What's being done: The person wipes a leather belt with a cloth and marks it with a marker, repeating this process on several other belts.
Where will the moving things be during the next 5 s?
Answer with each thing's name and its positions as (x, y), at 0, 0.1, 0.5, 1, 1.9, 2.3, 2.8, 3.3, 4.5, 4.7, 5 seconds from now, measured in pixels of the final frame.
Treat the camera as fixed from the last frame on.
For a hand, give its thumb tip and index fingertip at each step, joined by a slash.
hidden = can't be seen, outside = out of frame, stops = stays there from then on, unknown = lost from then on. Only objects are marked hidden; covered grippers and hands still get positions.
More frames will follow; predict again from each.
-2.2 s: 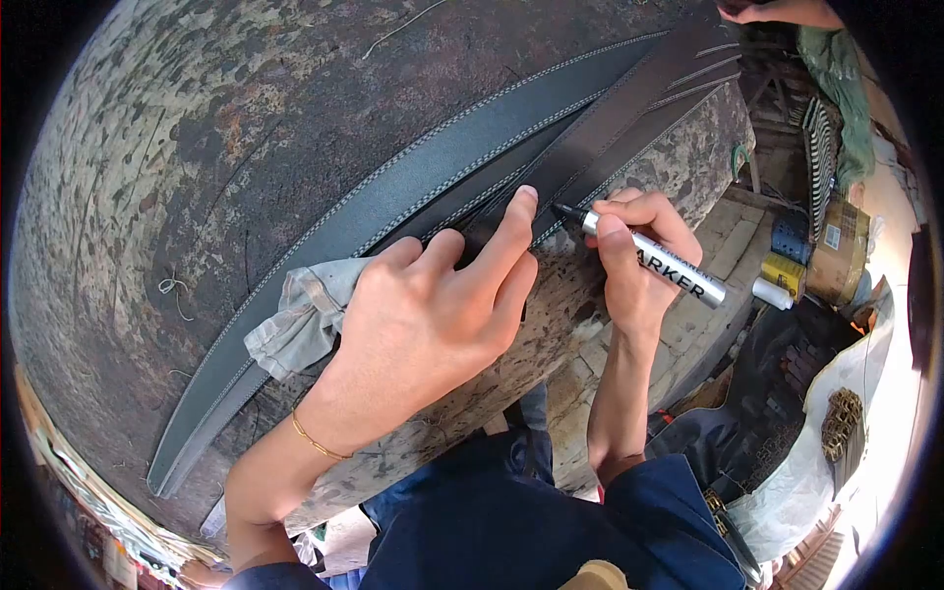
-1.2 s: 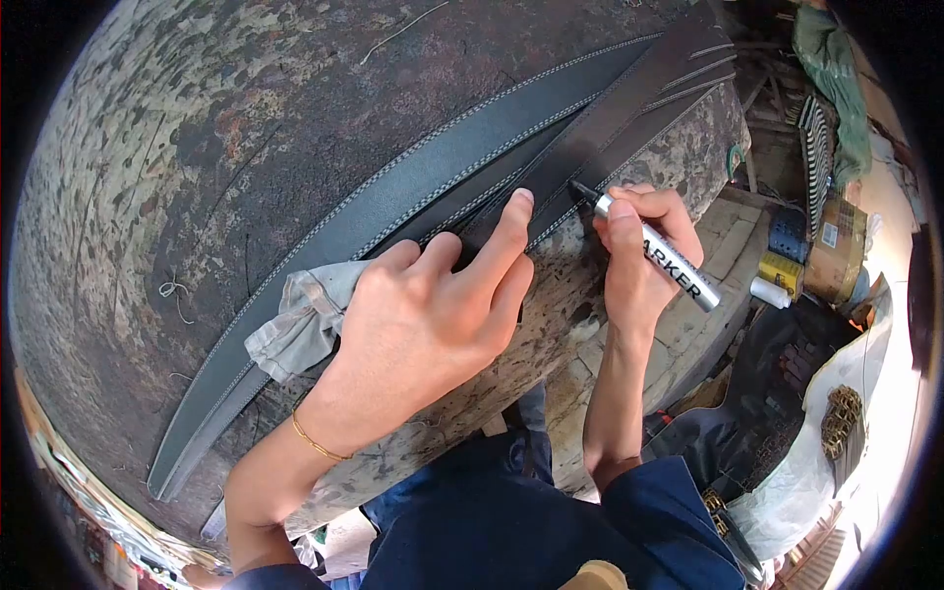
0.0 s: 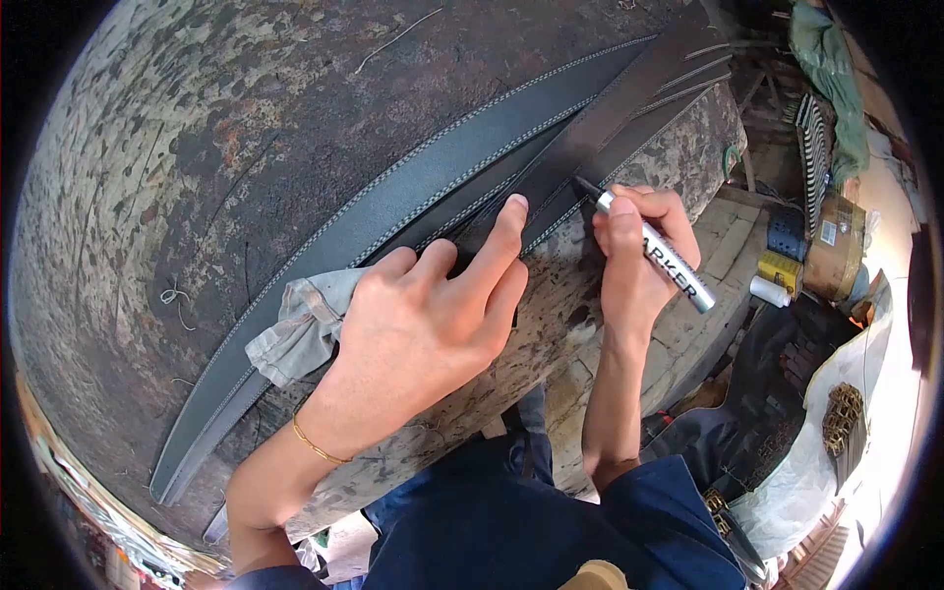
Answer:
silver permanent marker: (651, 245) (653, 242) (655, 238) (682, 211) (666, 218) (672, 215) (671, 214) (671, 212) (676, 209) stops
left hand: (479, 293)/(479, 279) (479, 293)/(479, 279) (479, 290)/(480, 277) (477, 289)/(473, 288) (479, 287)/(466, 301) stops
right hand: (610, 200)/(612, 196) (615, 197)/(616, 196) (620, 194)/(618, 193) (661, 182)/(662, 161) (618, 180)/(629, 182) (623, 182)/(633, 183) (624, 179)/(637, 185) (623, 176)/(637, 180) (636, 168)/(644, 173) stops

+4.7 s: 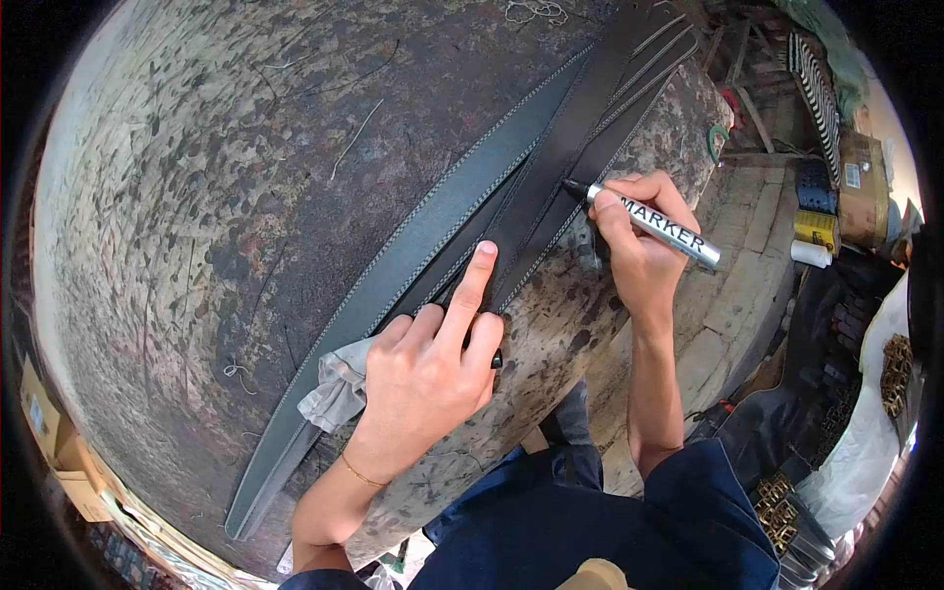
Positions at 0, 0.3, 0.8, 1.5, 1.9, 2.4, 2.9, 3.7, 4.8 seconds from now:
silver permanent marker: (645, 220) (643, 220) (638, 222) (628, 185) (627, 183) (677, 150) (655, 170) (623, 193) (630, 163)
black marker cap: (497, 360) (496, 361) (498, 359) (497, 362) (498, 363) (541, 171) (481, 162) (477, 172) (475, 169)
grey cloth rag: (335, 383) (336, 384) (335, 385) (333, 386) (332, 388) (342, 267) (329, 198) (330, 189) (331, 190)
dark brown leather belt: (512, 236) (512, 236) (512, 236) (512, 236) (512, 236) (512, 236) (530, 204) (511, 230) (510, 230)
left hand: (474, 334)/(459, 348) (475, 334)/(459, 350) (474, 334)/(461, 348) (472, 334)/(463, 349) (473, 335)/(464, 348) (539, 172)/(498, 181) (518, 182)/(451, 159) (490, 187)/(455, 163) (494, 186)/(454, 165)
right hand: (596, 191)/(607, 193) (596, 192)/(606, 194) (591, 195)/(600, 197) (570, 158)/(585, 168) (567, 159)/(582, 167) (632, 127)/(629, 108) (592, 155)/(604, 128) (550, 183)/(564, 166) (561, 158)/(576, 149)

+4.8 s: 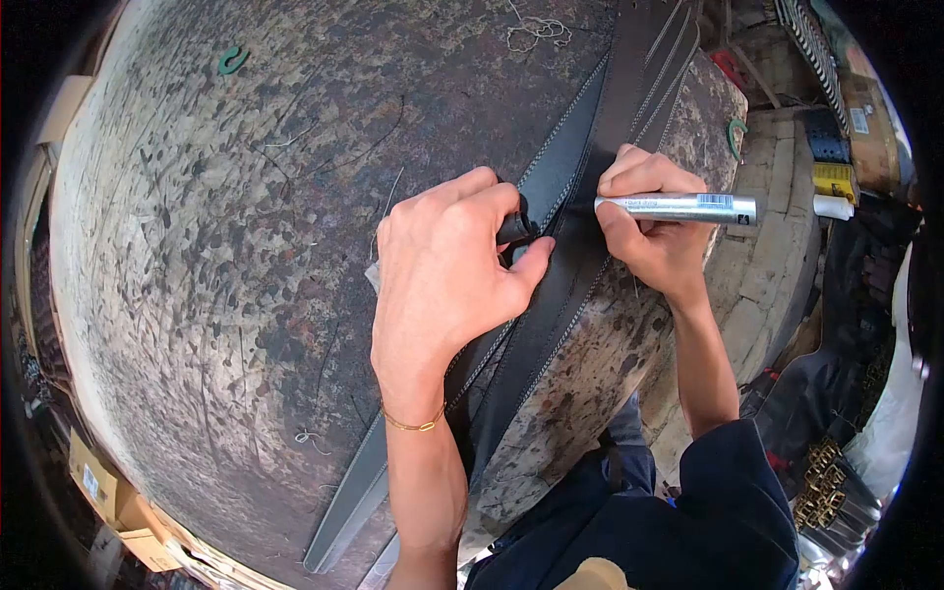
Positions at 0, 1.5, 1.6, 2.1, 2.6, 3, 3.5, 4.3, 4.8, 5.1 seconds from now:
silver permanent marker: (664, 208) (671, 201) (666, 202) (669, 201) (674, 197) (676, 193) (686, 181) (682, 177) (688, 163) (679, 170)
black marker cap: (512, 230) (533, 214) (534, 212) (547, 210) (549, 212) (547, 212) (546, 205) stops
grey cloth rag: (373, 276) (378, 318) (379, 318) (390, 323) stops
dark brown leather belt: (553, 280) (574, 254) (575, 255) (589, 226) (590, 225) (590, 225) (591, 222) stops
left hand: (533, 244)/(491, 230) (538, 224)/(498, 222) (538, 223)/(501, 223) (544, 212)/(515, 213) (542, 212)/(515, 213) (544, 212)/(516, 213) (545, 199)/(513, 213) (549, 196)/(515, 216) stops
right hand: (596, 209)/(609, 200) (605, 190)/(620, 184) (601, 192)/(616, 186) (605, 187)/(623, 181) (607, 184)/(625, 181) (608, 181)/(626, 175) (622, 167)/(639, 158) (620, 163)/(633, 160) (629, 150)/(642, 148) (612, 155)/(625, 151)

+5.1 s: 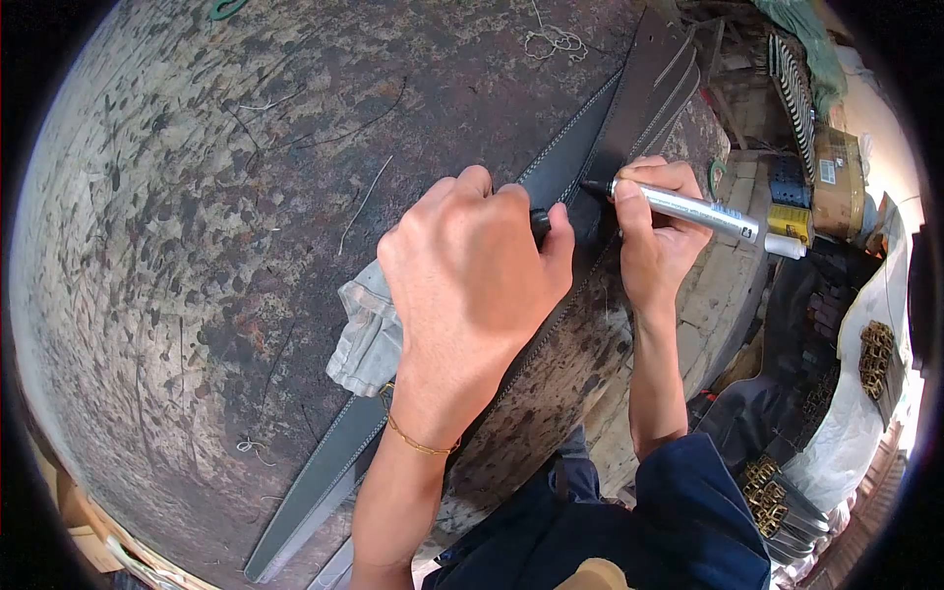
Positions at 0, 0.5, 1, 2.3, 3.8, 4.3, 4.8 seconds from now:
silver permanent marker: (676, 205) (675, 204) (694, 187) (683, 190) (690, 151) (696, 152) (688, 156)
black marker cap: (538, 221) (539, 222) (537, 223) (535, 215) (573, 241) stops
grey cloth rag: (366, 330) (366, 330) (366, 330) (370, 332) (372, 297) stops
dark brown leather belt: (583, 236) (583, 235) (585, 230) (582, 232) (592, 214) stops
left hand: (550, 207)/(504, 232) (549, 209)/(503, 230) (547, 209)/(502, 234) (558, 202)/(501, 225) (532, 230)/(580, 173) stops
right hand: (612, 180)/(626, 178) (611, 177)/(623, 179) (646, 158)/(659, 160) (628, 153)/(649, 177) (633, 110)/(649, 151) (640, 111)/(658, 151) (634, 114)/(648, 156)

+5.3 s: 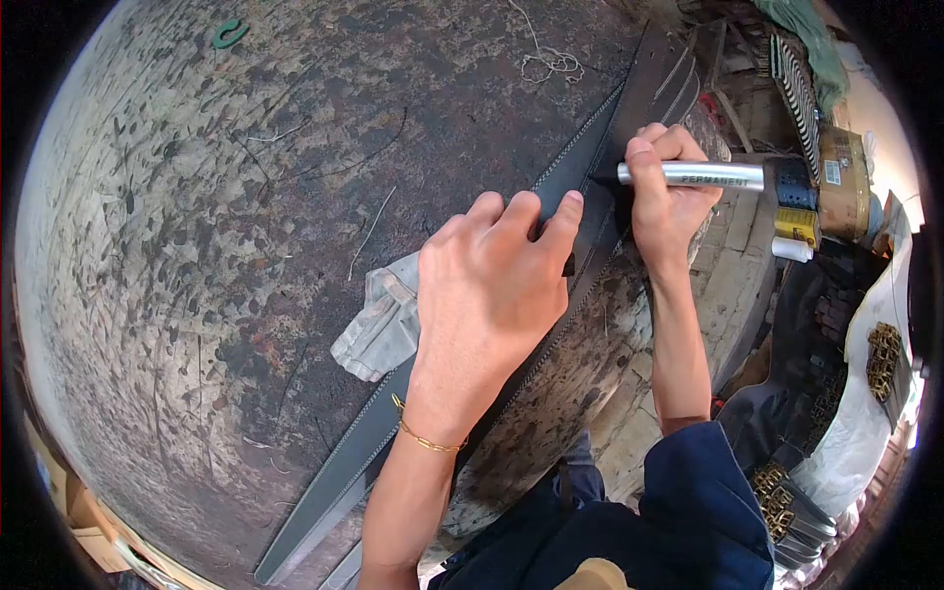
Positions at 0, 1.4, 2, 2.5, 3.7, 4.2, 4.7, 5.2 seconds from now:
silver permanent marker: (683, 176) (683, 160) (688, 136) (689, 136) (691, 108) (679, 109) (685, 107) (673, 112)
black marker cap: hidden (568, 264) (566, 265) (566, 266) (570, 162) (574, 168) stops
dark brown leather belt: hidden (588, 237) (587, 229) (587, 231) (598, 213) stops
right hand: (628, 135)/(645, 176) (630, 125)/(643, 165) (632, 104)/(659, 148) (631, 105)/(654, 145) (614, 97)/(642, 122) (608, 101)/(636, 124) (616, 100)/(642, 125) (605, 110)/(634, 131)

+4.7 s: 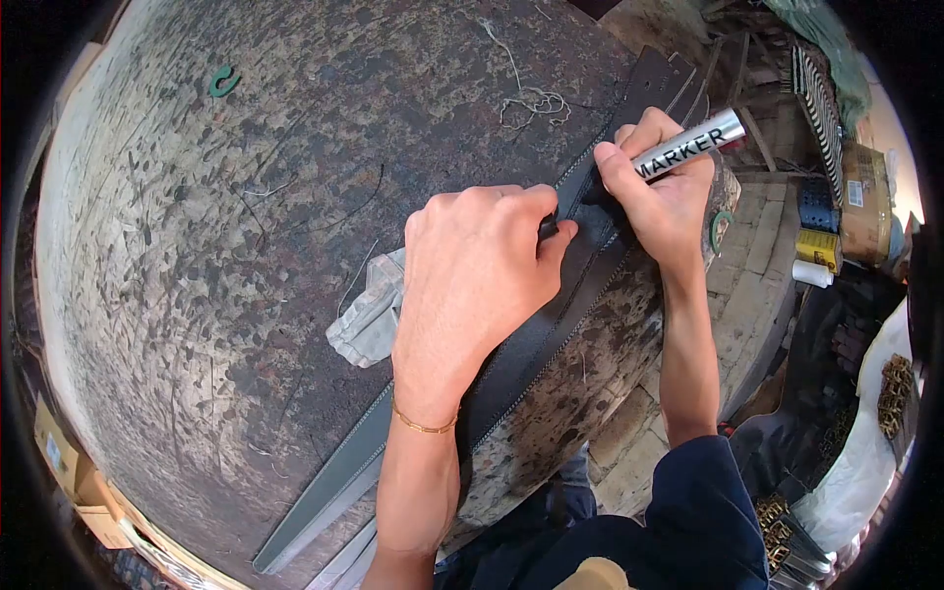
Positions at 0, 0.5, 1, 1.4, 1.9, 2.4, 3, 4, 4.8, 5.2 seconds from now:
silver permanent marker: (673, 153) (659, 159) (662, 157) (669, 159) (662, 164) (716, 124) (692, 152) (697, 157) (737, 111) (712, 77)
black marker cap: (547, 226) (548, 230) (547, 230) (544, 235) (544, 237) (554, 209) (578, 219) (575, 215) (578, 217) (585, 215)
dark brown leather belt: (572, 267) (573, 266) (573, 265) (574, 266) (573, 267) (588, 235) (595, 219) (594, 215) (602, 212) (607, 230)
left hand: (566, 225)/(523, 233) (563, 227)/(521, 237) (557, 231)/(528, 232) (548, 240)/(520, 243) (556, 237)/(517, 243) (550, 198)/(549, 190) (554, 218)/(589, 176) (551, 216)/(577, 177) (553, 222)/(585, 180) (581, 215)/(579, 171)
right hand: (594, 149)/(624, 174) (583, 160)/(616, 180) (584, 156)/(618, 179) (590, 160)/(622, 179) (581, 167)/(612, 184) (687, 106)/(682, 96) (625, 121)/(654, 153) (634, 120)/(656, 150) (683, 66)/(684, 57) (670, 36)/(676, 26)

